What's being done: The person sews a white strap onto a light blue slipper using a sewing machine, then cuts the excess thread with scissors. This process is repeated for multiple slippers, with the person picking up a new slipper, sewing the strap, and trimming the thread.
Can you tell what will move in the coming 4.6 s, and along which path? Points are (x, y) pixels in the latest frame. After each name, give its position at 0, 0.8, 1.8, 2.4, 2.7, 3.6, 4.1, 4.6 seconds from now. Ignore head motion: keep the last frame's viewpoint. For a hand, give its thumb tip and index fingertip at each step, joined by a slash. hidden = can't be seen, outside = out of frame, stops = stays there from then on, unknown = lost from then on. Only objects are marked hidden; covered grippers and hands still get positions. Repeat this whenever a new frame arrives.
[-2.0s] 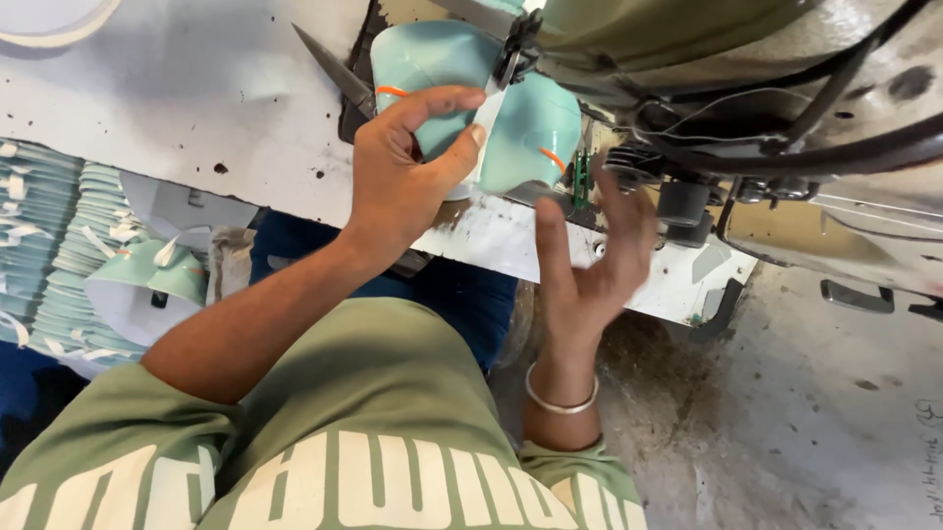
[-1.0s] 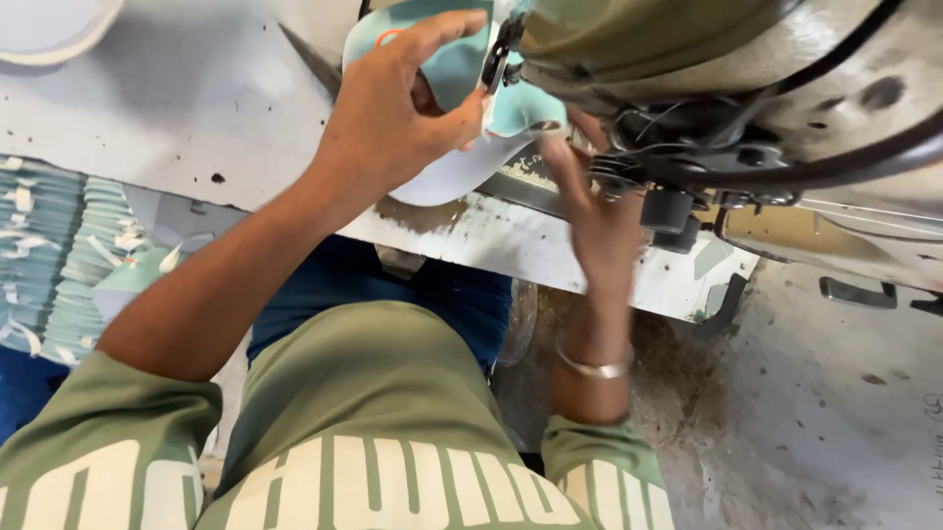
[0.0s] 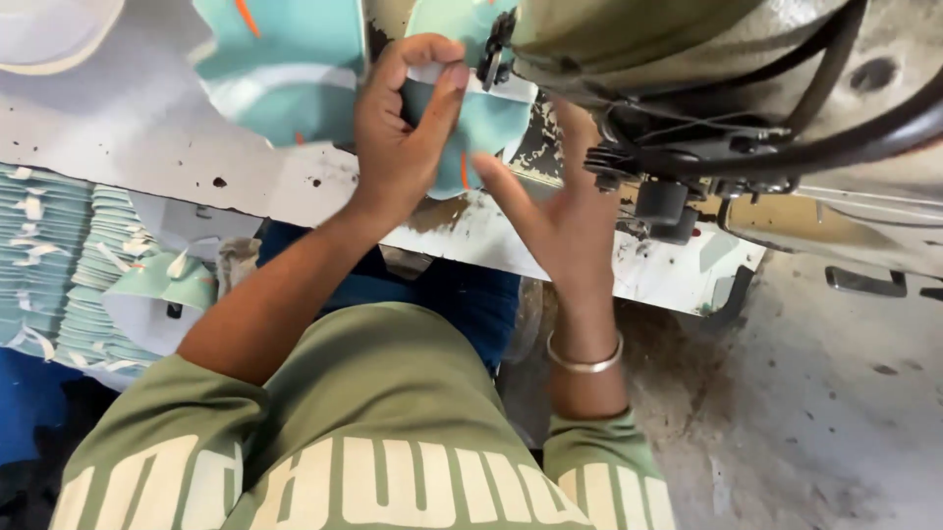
black-handled metal scissors: (310, 89) (310, 89) (395, 206) (424, 226) (417, 210) (400, 192) (400, 192) (377, 138)
light blue slipper with white strap: (469, 110) (468, 110) (467, 93) (467, 93) (467, 93) (465, 68) (485, 23) (485, 23)
light blue slipper with white strap: (283, 71) (283, 71) (313, 91) (153, 248) hidden hidden hidden hidden
left hand: (460, 82)/(455, 66) (457, 62)/(454, 40) (318, 138)/(230, 80) (205, 300)/(192, 291) (369, 115)/(364, 14) (408, 77)/(434, 50) (346, 60)/(355, 28) outside/(50, 2)
right hand: (494, 166)/(563, 110) (489, 121)/(523, 71) (407, 239)/(422, 222) (429, 281)/(437, 274) (418, 233)/(441, 215) (508, 151)/(508, 109) (503, 166)/(517, 154) (373, 177)/(387, 158)

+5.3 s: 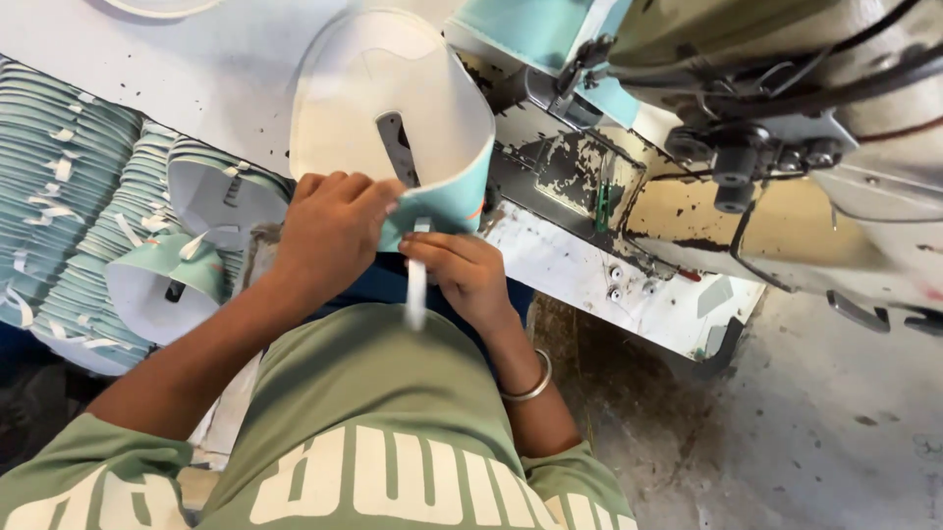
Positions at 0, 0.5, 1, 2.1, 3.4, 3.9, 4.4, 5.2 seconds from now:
black-handled metal scissors: (461, 85) (471, 62) stops
light blue slipper with white strap: (395, 132) (403, 163) (402, 167) (527, 315) (567, 100) (553, 92) (547, 107) (557, 104)
left hand: (385, 212)/(402, 195) (414, 231)/(421, 218) (430, 230)/(422, 226) (541, 283)/(554, 259) (582, 83)/(589, 32) (537, 145)/(565, 77) (528, 126)/(561, 82) (554, 112)/(561, 73)
right hand: (423, 257)/(412, 247) (441, 250)/(427, 263) (439, 257)/(425, 269) (558, 281)/(573, 282) (634, 111)/(644, 90) (570, 167)/(598, 126) (487, 200)/(545, 152) (490, 214)/(543, 155)

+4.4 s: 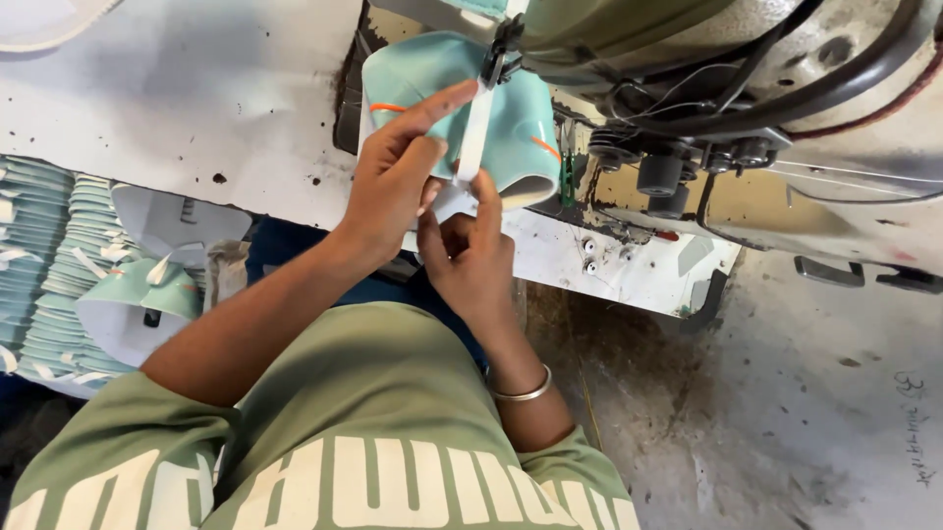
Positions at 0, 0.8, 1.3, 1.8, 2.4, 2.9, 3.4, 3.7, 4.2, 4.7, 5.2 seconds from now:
black-handled metal scissors: (379, 85) (379, 85) (379, 85) (379, 85) (379, 85) (379, 85) (379, 85) (379, 85) (379, 85) (379, 85) (413, 188)
light blue slipper with white strap: (464, 121) (476, 116) (469, 118) (464, 114) (477, 100) (501, 95) (476, 126) (499, 118) (479, 100) (477, 102) (490, 105)
left hand: (445, 145)/(473, 94) (467, 129)/(471, 85) (471, 131)/(469, 87) (468, 126)/(467, 81) (493, 98)/(496, 46) (490, 83)/(490, 39) (533, 17)/(532, 26) (470, 81)/(466, 66) (469, 60)/(471, 42) (456, 59)/(467, 38) (376, 218)/(366, 199)
right hand: (423, 221)/(473, 165) (425, 237)/(474, 167) (424, 212)/(473, 165) (490, 218)/(548, 190) (534, 133)/(545, 105) (603, 197)/(620, 191) outside (656, 260)/(650, 204) (487, 135)/(540, 75) (496, 128)/(535, 73) (404, 211)/(423, 181)

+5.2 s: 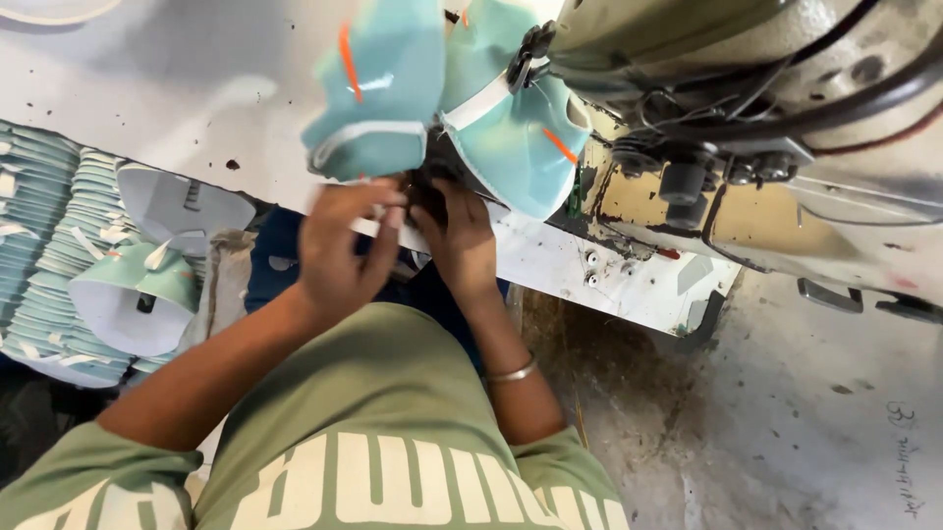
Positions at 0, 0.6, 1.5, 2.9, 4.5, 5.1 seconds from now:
black-handled metal scissors: (427, 188) (458, 259) (443, 222) (463, 188) (410, 118) hidden
light blue slipper with white strap: (377, 88) (361, 124) (170, 168) hidden hidden hidden
light blue slipper with white strap: (513, 110) (513, 110) (513, 110) (526, 97) (558, 76) (558, 76)
light blue slipper with white strap: hidden hidden hidden hidden outside (318, 135)
left hand: (395, 215)/(389, 195) (356, 143)/(326, 99) (173, 197)/(189, 185) (468, 107)/(482, 99) outside (319, 236)/(320, 192)
right hand: (419, 210)/(440, 182) (476, 317)/(450, 314) (432, 245)/(440, 244) (528, 183)/(529, 153) (409, 161)/(422, 146) (397, 248)/(399, 240)

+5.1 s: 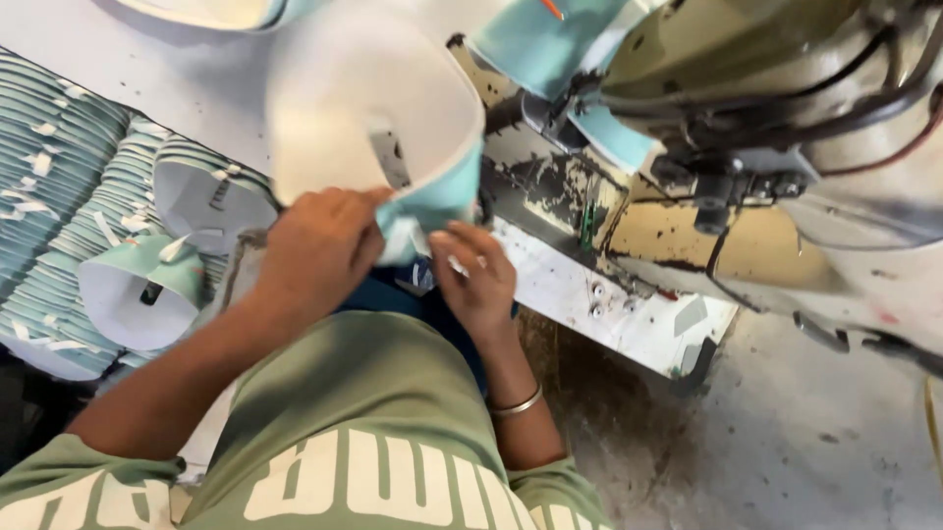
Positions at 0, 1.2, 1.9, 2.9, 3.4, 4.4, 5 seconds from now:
light blue slipper with white strap: (383, 130) (415, 193) (411, 197) (521, 261) (550, 150) (550, 127) (550, 130)
left hand: (369, 222)/(378, 181) (417, 258)/(423, 242) (421, 254)/(420, 242) (539, 234)/(550, 210) (568, 112)/(565, 81) (570, 259)/(576, 246) (526, 152)/(549, 89)
right hand: (436, 242)/(442, 234) (441, 275)/(429, 280) (444, 292)/(439, 285) (558, 239)/(574, 235) (595, 123)/(619, 89) (572, 194)/(612, 182) (568, 217)/(603, 199)

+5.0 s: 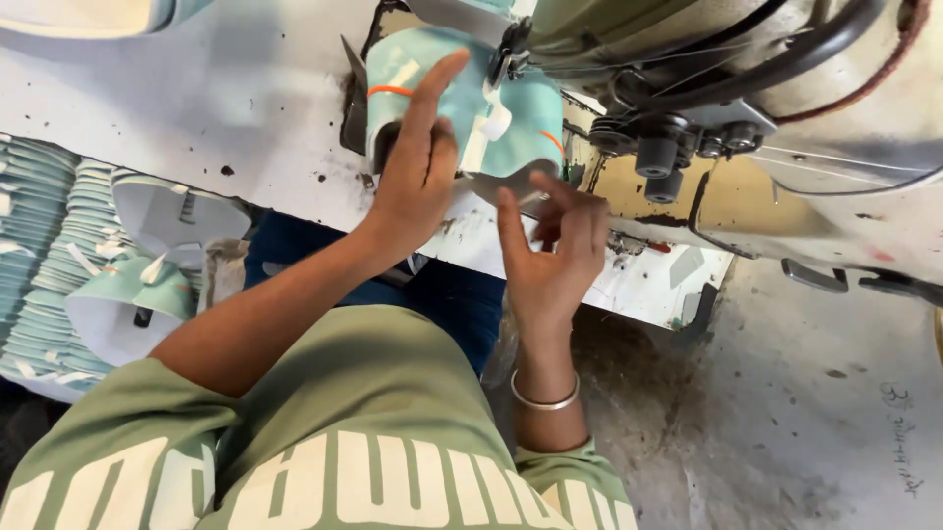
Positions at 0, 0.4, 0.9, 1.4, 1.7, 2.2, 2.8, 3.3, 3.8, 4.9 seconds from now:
light blue slipper with white strap: (464, 110) (454, 115) (452, 120) (446, 117) (441, 115) (451, 113) (450, 102) (451, 98) (451, 114) (481, 107)
left hand: (446, 138)/(450, 66) (439, 146)/(463, 82) (432, 130)/(455, 85) (432, 126)/(451, 79) (442, 121)/(450, 78) (462, 131)/(456, 79) (473, 100)/(467, 43) (486, 96)/(483, 34) (493, 15)/(475, 29) (467, 53)/(468, 40)
right hand: (504, 200)/(534, 176) (449, 206)/(465, 153) (406, 223)/(453, 158) (407, 202)/(451, 159) (409, 201)/(448, 159) (431, 226)/(456, 198) (510, 142)/(528, 107) (536, 111)/(532, 94) (786, 253)/(791, 236) (488, 113)/(535, 66)

